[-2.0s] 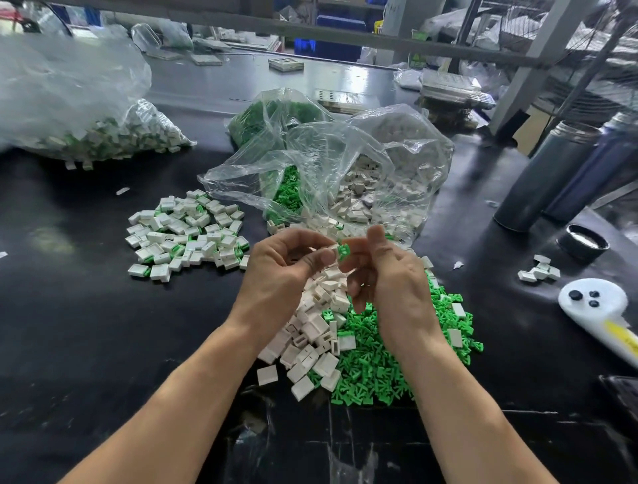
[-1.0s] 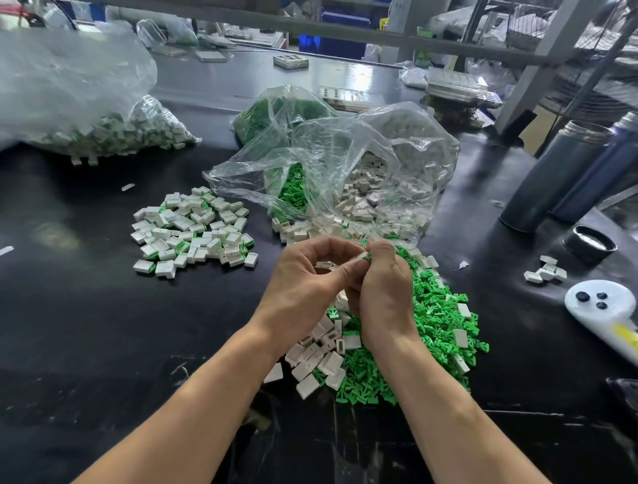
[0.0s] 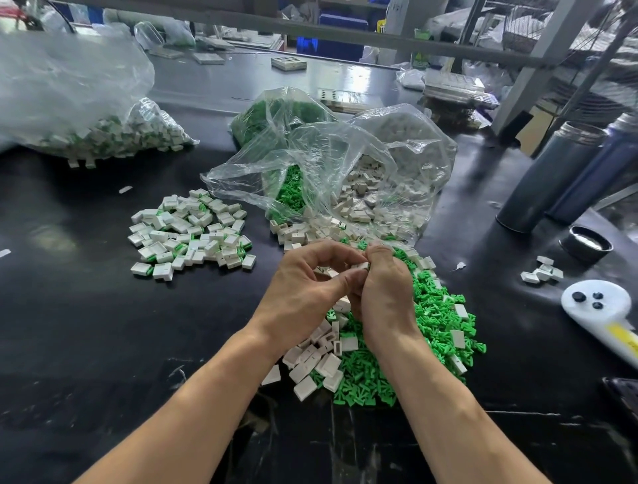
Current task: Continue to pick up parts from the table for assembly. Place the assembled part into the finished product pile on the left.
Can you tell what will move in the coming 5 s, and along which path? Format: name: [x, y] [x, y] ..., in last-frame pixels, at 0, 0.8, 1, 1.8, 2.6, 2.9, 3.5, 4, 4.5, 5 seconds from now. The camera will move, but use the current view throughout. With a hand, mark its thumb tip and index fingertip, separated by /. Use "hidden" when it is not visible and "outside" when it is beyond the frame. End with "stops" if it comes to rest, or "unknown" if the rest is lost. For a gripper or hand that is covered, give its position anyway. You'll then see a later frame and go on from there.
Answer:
white plastic housing: [361, 266] [338, 248] [333, 245] [337, 254] [341, 259] [332, 252] hidden hidden hidden hidden
green plastic clip: [368, 265] [347, 246] [341, 244] [344, 252] [347, 258] [339, 252] hidden hidden hidden hidden
left hand: [367, 274]/[364, 264] [346, 255]/[343, 248] [338, 251]/[334, 246] [339, 260]/[338, 253] [341, 266]/[343, 260] [339, 262]/[336, 247] [275, 250]/[267, 238] [258, 250]/[243, 241] [306, 263]/[306, 234] [302, 266]/[305, 245]
right hand: [373, 235]/[335, 251] [380, 225]/[353, 254] [348, 245]/[347, 244] [345, 256]/[349, 251] [346, 261]/[349, 263] [343, 255]/[343, 260] [368, 246]/[367, 261] [373, 248]/[372, 266] [371, 267]/[380, 261] [377, 268]/[385, 261]

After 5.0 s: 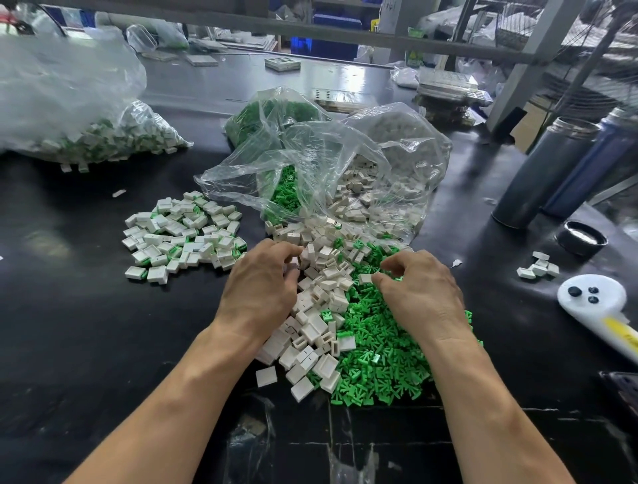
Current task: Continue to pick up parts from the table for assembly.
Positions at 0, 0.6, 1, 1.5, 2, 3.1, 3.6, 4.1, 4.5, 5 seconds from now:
white plastic housing: hidden [295, 265] [306, 257] [330, 256] [323, 248] [331, 251] [326, 249] [324, 256] [322, 250] [323, 249]
green plastic clip: hidden hidden hidden [349, 249] [340, 246] [338, 250] [336, 250] [333, 258] [332, 252] [335, 250]
left hand: [297, 266]/[300, 245] [303, 267]/[297, 258] [311, 257]/[311, 244] [334, 266]/[339, 244] [333, 257]/[326, 237] [328, 251]/[329, 249] [331, 256]/[329, 249] [322, 262]/[329, 256] [325, 257]/[327, 252] [326, 256]/[326, 250]
right hand: [373, 267]/[381, 260] [361, 279]/[366, 279] [367, 259]/[372, 264] [352, 251]/[351, 241] [343, 254]/[347, 239] [337, 258]/[338, 248] [341, 255]/[341, 252] [337, 264]/[335, 258] [339, 255]/[333, 253] [337, 257]/[338, 252]

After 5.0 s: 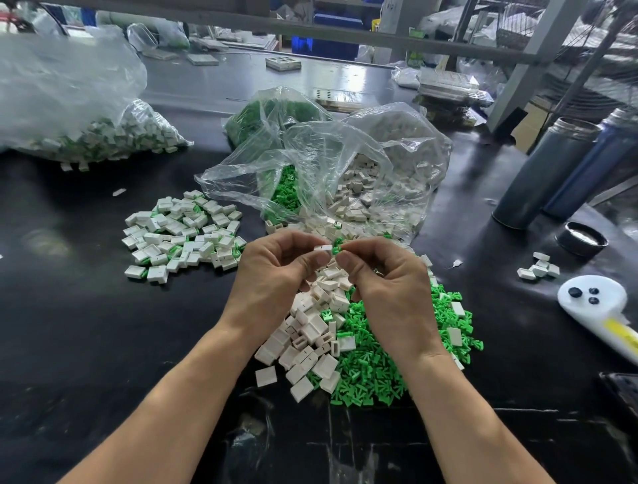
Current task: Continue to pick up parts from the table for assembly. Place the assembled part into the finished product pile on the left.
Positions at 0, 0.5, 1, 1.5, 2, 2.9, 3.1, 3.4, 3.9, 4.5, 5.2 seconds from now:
white plastic housing: [323, 248] [331, 249] [358, 266] [357, 263] [357, 263] [328, 254] [272, 245] [244, 251] hidden hidden hidden
green plastic clip: [335, 250] [343, 250] [366, 264] hidden hidden [339, 253] [280, 244] [248, 248] hidden hidden hidden
white plastic housing: hidden hidden hidden hidden hidden hidden [294, 261] [294, 261] [294, 261] [289, 269] [314, 254]
left hand: [327, 256]/[326, 250] [335, 256]/[332, 248] [361, 274]/[359, 265] [360, 268]/[359, 262] [362, 267]/[360, 264] [339, 260]/[334, 249] [282, 251]/[275, 236] [249, 248]/[241, 237] [291, 259]/[290, 239] [290, 269]/[292, 255] [325, 264]/[317, 248]
right hand: [338, 257]/[339, 252] [364, 229]/[339, 258] [364, 236]/[329, 249] [368, 234]/[338, 232] [367, 233]/[336, 238] [347, 245]/[344, 257] [355, 243]/[351, 260] [350, 247]/[348, 265] [375, 249]/[373, 258] [371, 281]/[379, 280] [373, 278]/[376, 284]

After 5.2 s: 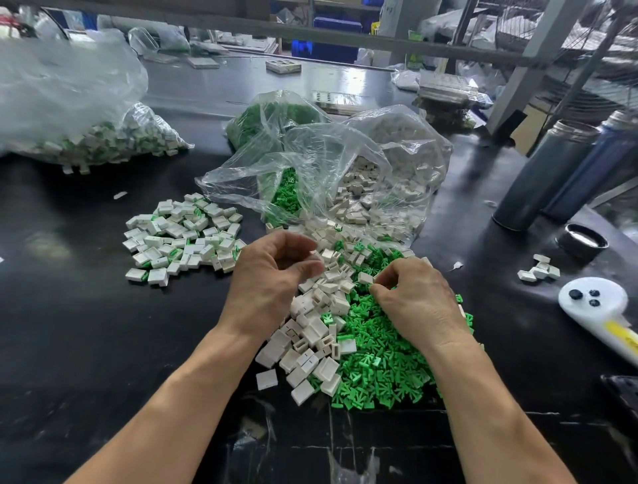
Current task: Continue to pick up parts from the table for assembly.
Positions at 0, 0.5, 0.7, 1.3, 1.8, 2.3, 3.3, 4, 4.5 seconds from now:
white plastic housing: [314, 256] [325, 259] [327, 260] [333, 254] [326, 252] [333, 260] [331, 262] [332, 271] [335, 275]
left hand: [325, 267]/[318, 251] [323, 268]/[327, 255] [327, 271]/[329, 259] [337, 262]/[330, 254] [331, 260]/[326, 251] [339, 269]/[336, 258] [338, 274]/[338, 257] [329, 275]/[339, 261] [332, 279]/[343, 265]
right hand: [374, 281]/[376, 286] [372, 281]/[380, 286] [374, 274]/[383, 283] [354, 249]/[352, 263] [345, 259]/[344, 257] [353, 253]/[350, 253] [347, 258]/[341, 264] [341, 268]/[341, 281] [340, 275]/[340, 284]

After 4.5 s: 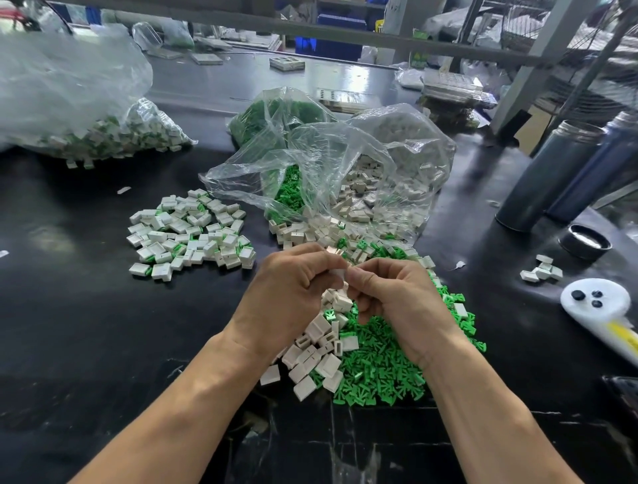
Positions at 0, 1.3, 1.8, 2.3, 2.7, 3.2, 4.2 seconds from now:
white plastic housing: [339, 272] [355, 263] [360, 259] [354, 263] [357, 265] [357, 263] [347, 255]
left hand: [335, 276]/[347, 263] [368, 275]/[361, 261] [364, 269]/[363, 252] [360, 272]/[358, 260] [364, 270]/[361, 262] [361, 268]/[359, 262] [356, 261]/[350, 254]
right hand: [343, 273]/[343, 281] [380, 233]/[337, 281] [378, 235]/[335, 257] [369, 233]/[333, 257] [375, 239]/[331, 245] [375, 241]/[334, 261] [382, 228]/[340, 267]

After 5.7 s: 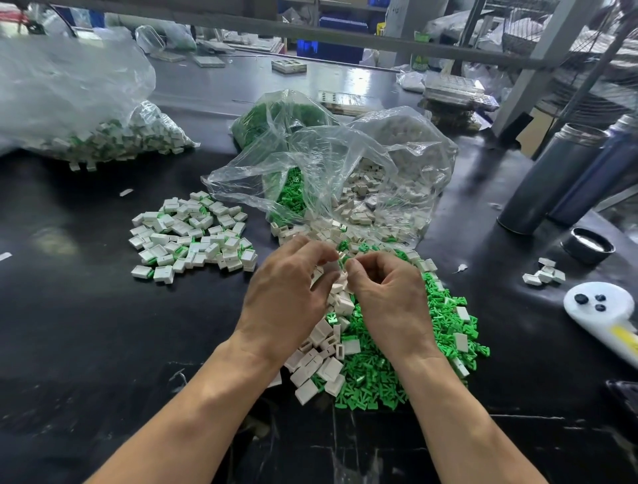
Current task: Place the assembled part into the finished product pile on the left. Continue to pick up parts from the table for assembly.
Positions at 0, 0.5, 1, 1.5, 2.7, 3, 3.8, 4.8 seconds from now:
green plastic clip: [341, 263] [270, 260] [249, 249] hidden hidden hidden hidden hidden
green plastic clip: hidden hidden hidden hidden [365, 262] [355, 260] [345, 255] [341, 259]
left hand: [340, 266]/[337, 252] [271, 256]/[266, 250] [253, 254]/[251, 240] [302, 289]/[294, 291] [304, 282]/[300, 287] [300, 280]/[297, 281] [340, 268]/[338, 256] [334, 264]/[332, 253]
right hand: [348, 258]/[347, 267] [352, 254]/[350, 267] [383, 255]/[378, 256] [365, 289]/[373, 287] [367, 260]/[368, 257] [361, 262]/[358, 254] [348, 262]/[347, 250] [345, 264]/[344, 262]

